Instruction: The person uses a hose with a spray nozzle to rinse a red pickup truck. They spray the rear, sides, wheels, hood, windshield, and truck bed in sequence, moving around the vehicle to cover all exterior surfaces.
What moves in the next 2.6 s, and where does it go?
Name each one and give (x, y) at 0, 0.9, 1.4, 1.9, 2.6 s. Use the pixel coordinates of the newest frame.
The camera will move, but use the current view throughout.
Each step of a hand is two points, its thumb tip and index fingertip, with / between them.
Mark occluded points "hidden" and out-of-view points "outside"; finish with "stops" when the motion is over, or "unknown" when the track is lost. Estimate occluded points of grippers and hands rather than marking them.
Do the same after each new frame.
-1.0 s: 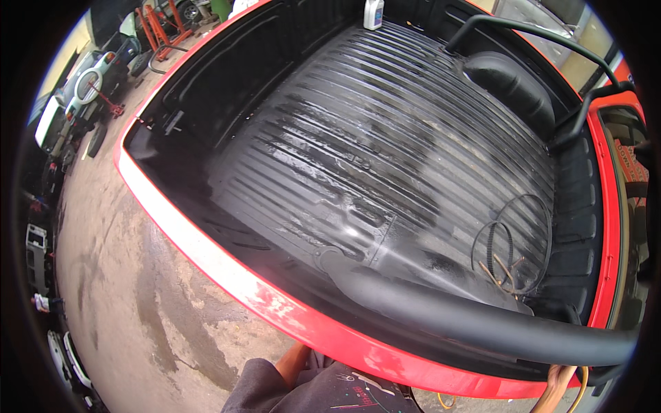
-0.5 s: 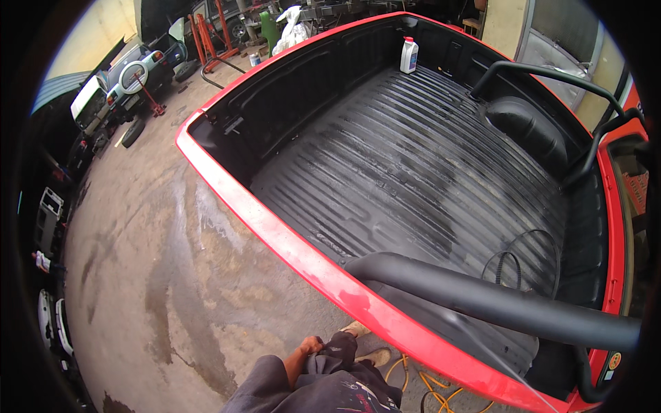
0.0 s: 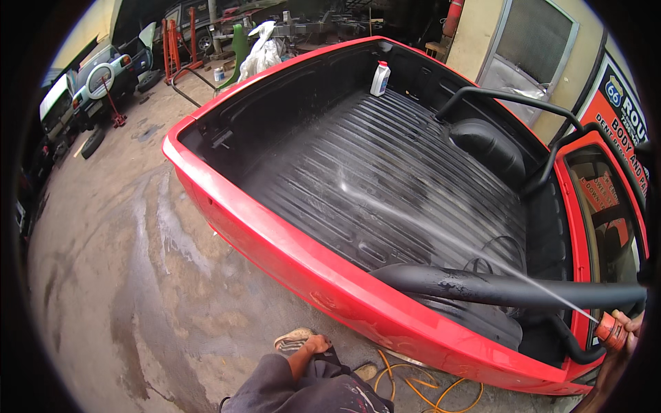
orange spray nozzle with yellow hose: hidden (349, 343) (281, 229) (277, 153) (291, 95)
left hand: (330, 345)/(327, 344) (224, 153)/(232, 145) (236, 154)/(248, 142) (231, 152)/(245, 143) (214, 123)/(223, 109)

